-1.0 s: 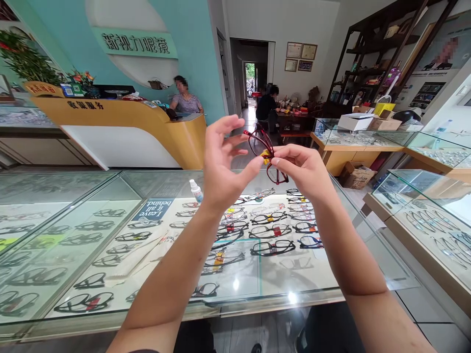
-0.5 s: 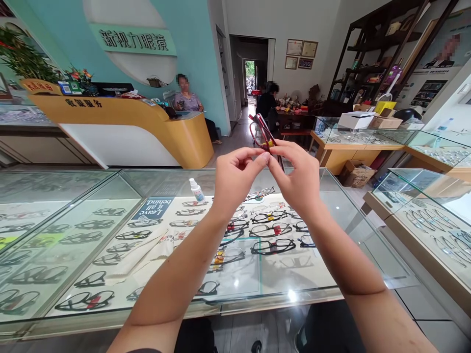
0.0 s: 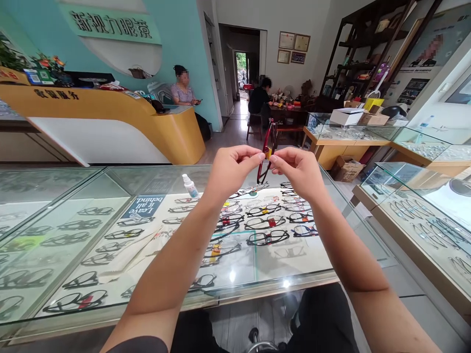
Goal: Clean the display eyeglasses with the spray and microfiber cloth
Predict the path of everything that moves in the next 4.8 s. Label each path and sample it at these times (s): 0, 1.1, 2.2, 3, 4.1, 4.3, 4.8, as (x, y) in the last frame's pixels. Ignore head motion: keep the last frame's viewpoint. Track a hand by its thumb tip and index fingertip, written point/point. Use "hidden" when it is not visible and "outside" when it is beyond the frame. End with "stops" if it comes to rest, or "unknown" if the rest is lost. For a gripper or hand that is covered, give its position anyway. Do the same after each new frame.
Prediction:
dark red eyeglasses with yellow tag: (268, 153) (263, 189) hidden (222, 196) stops
thin round eyeglasses with orange tag: (249, 192) hidden (258, 186) (261, 175) (263, 186) (262, 186) (265, 188)
left hand: (267, 155)/(264, 160) (260, 193)/(259, 191) (259, 190)/(254, 186) (261, 176)/(258, 176) (264, 192)/(260, 192) (263, 190)/(259, 192) (266, 193)/(261, 195)
right hand: (267, 156)/(271, 162) (293, 175)/(309, 184) (294, 173)/(311, 183) (291, 175)/(307, 186) (268, 194)/(271, 198) (276, 187)/(277, 191) (294, 174)/(293, 174)

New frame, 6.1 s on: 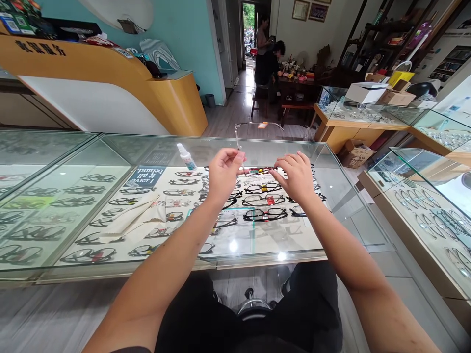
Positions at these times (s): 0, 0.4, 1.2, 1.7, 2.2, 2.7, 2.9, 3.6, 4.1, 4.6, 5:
thin round eyeglasses with orange tag: (242, 150) (249, 157) (275, 158) (284, 154) (271, 164) (257, 172) (266, 166) (278, 157) stops
small white spray bottle: (187, 157) (187, 157) (186, 158) (178, 142) (228, 165) (243, 177) (244, 176) (210, 152) (180, 151) (189, 159) (188, 159)
left hand: (246, 153)/(241, 156) (254, 160)/(249, 161) (190, 152)/(175, 145) (191, 149)/(184, 144) (215, 137)/(234, 171) (250, 162)/(249, 178) (248, 160)/(249, 179) (208, 140)/(219, 155) (189, 156)/(185, 151) (196, 164)/(193, 159) (174, 158)/(172, 150)
right hand: (270, 170)/(274, 170) (262, 178)/(267, 162) (270, 172)/(264, 163) (280, 165)/(273, 159) (269, 175)/(259, 171) (262, 183)/(249, 183) (269, 174)/(257, 175) (279, 165)/(267, 163) stops

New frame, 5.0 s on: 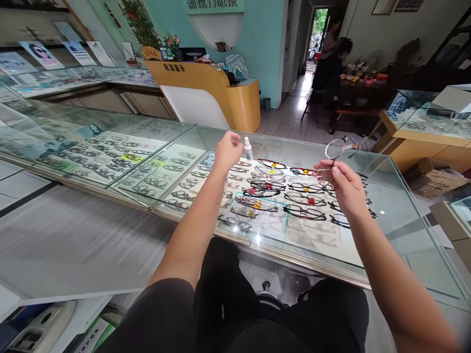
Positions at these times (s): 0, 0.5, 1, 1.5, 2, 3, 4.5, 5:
thin round eyeglasses with orange tag: (333, 161) (336, 159) (346, 155) (345, 157) (344, 158) (319, 166) (314, 171) (317, 171)
cream microfiber cloth: (208, 186) (208, 190) (211, 190) (220, 187) (215, 178) (322, 161) (319, 162) (324, 161)
left hand: (240, 146)/(239, 140) (221, 182)/(215, 178) (222, 177)/(214, 179) (218, 171)/(212, 174) (216, 160)/(209, 168) (310, 156)/(299, 156) (320, 173)/(314, 170) (314, 164)/(316, 160)
right hand: (332, 167)/(321, 163) (335, 167)/(324, 163) (345, 161)/(333, 158) (345, 162)/(331, 159) (344, 163)/(331, 160) (320, 170)/(308, 173) (316, 181)/(305, 191) (319, 177)/(308, 185)

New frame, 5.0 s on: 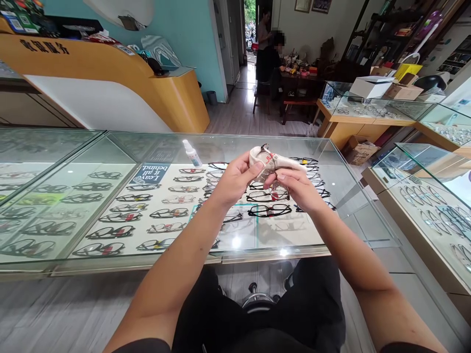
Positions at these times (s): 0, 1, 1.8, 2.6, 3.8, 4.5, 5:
left hand: (266, 163)/(269, 157) (274, 169)/(272, 163) (262, 158)/(264, 168) (274, 168)/(269, 164) (265, 156)/(266, 162) (272, 160)/(264, 151) (257, 146)/(263, 155)

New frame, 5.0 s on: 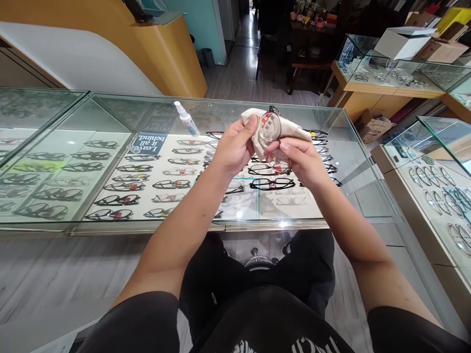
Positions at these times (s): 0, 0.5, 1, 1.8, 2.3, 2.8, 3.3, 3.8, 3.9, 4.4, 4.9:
thin round eyeglasses with orange tag: (272, 139) (266, 164) (272, 144) (278, 132) (281, 131) (279, 134) (278, 134) (288, 195) (286, 216) (275, 242) (273, 242)
cream microfiber cloth: (270, 129) (257, 172) (269, 165) (280, 161) (280, 157) (280, 159) (278, 159) (289, 230) (286, 243) (274, 269) (272, 269)
left hand: (261, 105)/(266, 120) (261, 138)/(258, 156) (273, 145)/(274, 151) (286, 151)/(278, 144) (285, 153)/(280, 149) (285, 149)/(280, 149) (283, 148)/(278, 150) (293, 217)/(288, 206) (291, 243)/(286, 225) (279, 265)/(279, 250) (278, 263)/(274, 252)
right hand: (281, 143)/(268, 152) (293, 160)/(291, 174) (273, 144)/(264, 138) (277, 136)/(272, 137) (275, 130)/(274, 137) (273, 128)/(278, 141) (273, 129)/(279, 143) (287, 196)/(289, 203) (285, 218)/(285, 223) (276, 246)/(277, 248) (274, 245)/(273, 247)

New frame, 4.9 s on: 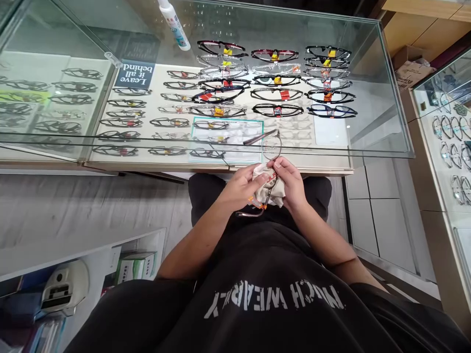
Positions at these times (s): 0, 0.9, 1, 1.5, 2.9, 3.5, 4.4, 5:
thin round eyeglasses with orange tag: (272, 163) (273, 160) (273, 161) (272, 164) (271, 168) (265, 162) (273, 153) outside
cream microfiber cloth: (269, 185) (267, 189) (268, 185) (260, 187) (271, 182) (266, 182) (260, 178) (276, 8)
left hand: (275, 178)/(273, 175) (278, 167)/(270, 176) (278, 169)/(273, 172) (276, 179)/(265, 178) (271, 182)/(272, 187) (271, 178)/(267, 190) (273, 171)/(266, 170) outside
right hand: (273, 163)/(272, 169) (274, 160)/(272, 166) (274, 161)/(270, 164) (274, 172)/(262, 167) (274, 170)/(280, 173) (266, 163)/(267, 168) (266, 152)/(262, 162) outside

